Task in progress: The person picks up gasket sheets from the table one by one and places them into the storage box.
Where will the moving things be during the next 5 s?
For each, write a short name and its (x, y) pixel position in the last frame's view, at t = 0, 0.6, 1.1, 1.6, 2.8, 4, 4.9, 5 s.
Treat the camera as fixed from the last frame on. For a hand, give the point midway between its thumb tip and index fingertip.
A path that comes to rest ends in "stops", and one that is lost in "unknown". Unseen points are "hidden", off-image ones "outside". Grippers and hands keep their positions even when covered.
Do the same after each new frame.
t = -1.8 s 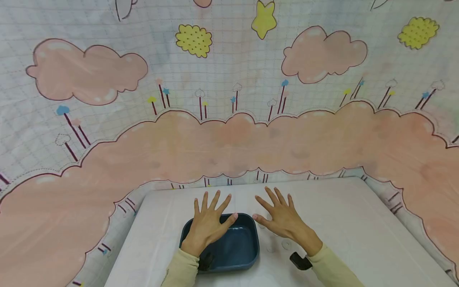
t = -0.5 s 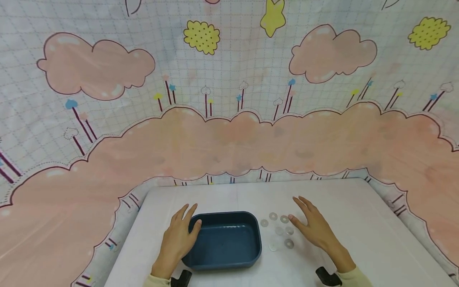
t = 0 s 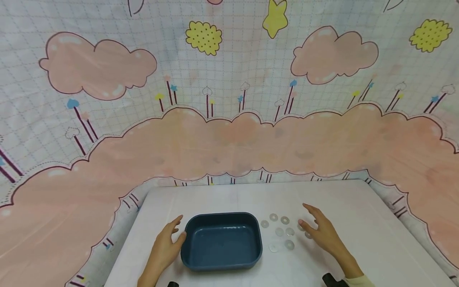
small metal washer gasket: (308, 234) (308, 234) (308, 234) (308, 234) (313, 227) (282, 215) (250, 216) (245, 216)
left hand: (180, 223) (181, 236) stops
right hand: (296, 212) (303, 221) (306, 227) (304, 228) (305, 225) (279, 214) (247, 212) (243, 213)

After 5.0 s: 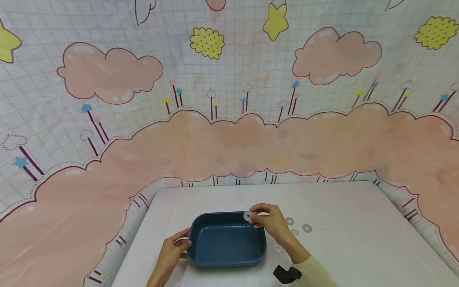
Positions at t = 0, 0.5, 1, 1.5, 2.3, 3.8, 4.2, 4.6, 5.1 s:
small metal washer gasket: (247, 216) (232, 217) (216, 225) (210, 229) (203, 238) stops
right hand: (246, 213) (229, 214) (214, 222) (207, 227) (208, 226) (246, 212) (259, 212) (274, 212) (293, 214)

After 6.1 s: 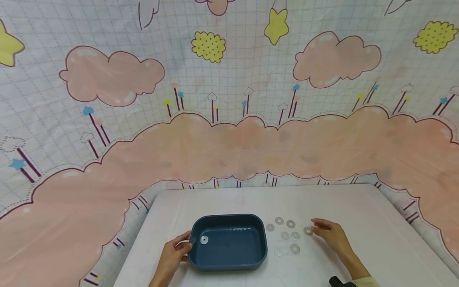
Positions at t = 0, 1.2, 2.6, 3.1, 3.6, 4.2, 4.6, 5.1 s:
metal washer gasket: (308, 230) (307, 230) (304, 229) (298, 225) (286, 221) (270, 218) (259, 215) (243, 215)
right hand: (307, 224) (304, 231) (301, 226) (295, 221) (284, 217) (268, 214) (256, 212) (240, 213)

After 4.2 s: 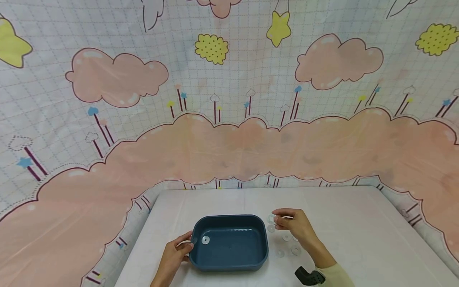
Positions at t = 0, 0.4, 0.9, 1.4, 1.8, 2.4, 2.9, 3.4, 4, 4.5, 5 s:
metal washer gasket: (272, 218) (260, 216) (244, 216) (231, 219) (224, 224) (218, 232) (213, 238) stops
right hand: (270, 215) (258, 213) (242, 214) (229, 217) (222, 221) (220, 225) (224, 224) (232, 218) (251, 217) (272, 219) (287, 218)

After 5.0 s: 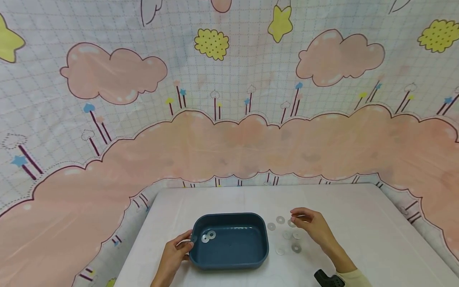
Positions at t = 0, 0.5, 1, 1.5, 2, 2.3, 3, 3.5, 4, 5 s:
metal washer gasket: (292, 223) (292, 223) (292, 223) (292, 223) (291, 221) (292, 221) (295, 223) (296, 218) (292, 214) (272, 209)
right hand: (285, 215) (293, 216) (292, 219) (290, 222) (288, 222) (288, 222) (292, 222) (293, 216) (289, 211) (268, 205)

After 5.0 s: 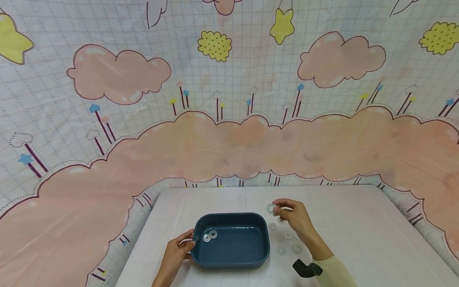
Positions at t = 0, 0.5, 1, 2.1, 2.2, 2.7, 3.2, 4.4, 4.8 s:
metal washer gasket: (272, 209) (257, 205) (239, 212) (218, 228) (216, 230) (210, 237) (207, 240) (212, 241) (212, 241)
right hand: (269, 206) (253, 202) (237, 209) (215, 225) (214, 227) (208, 234) (206, 236) (224, 223) (234, 219)

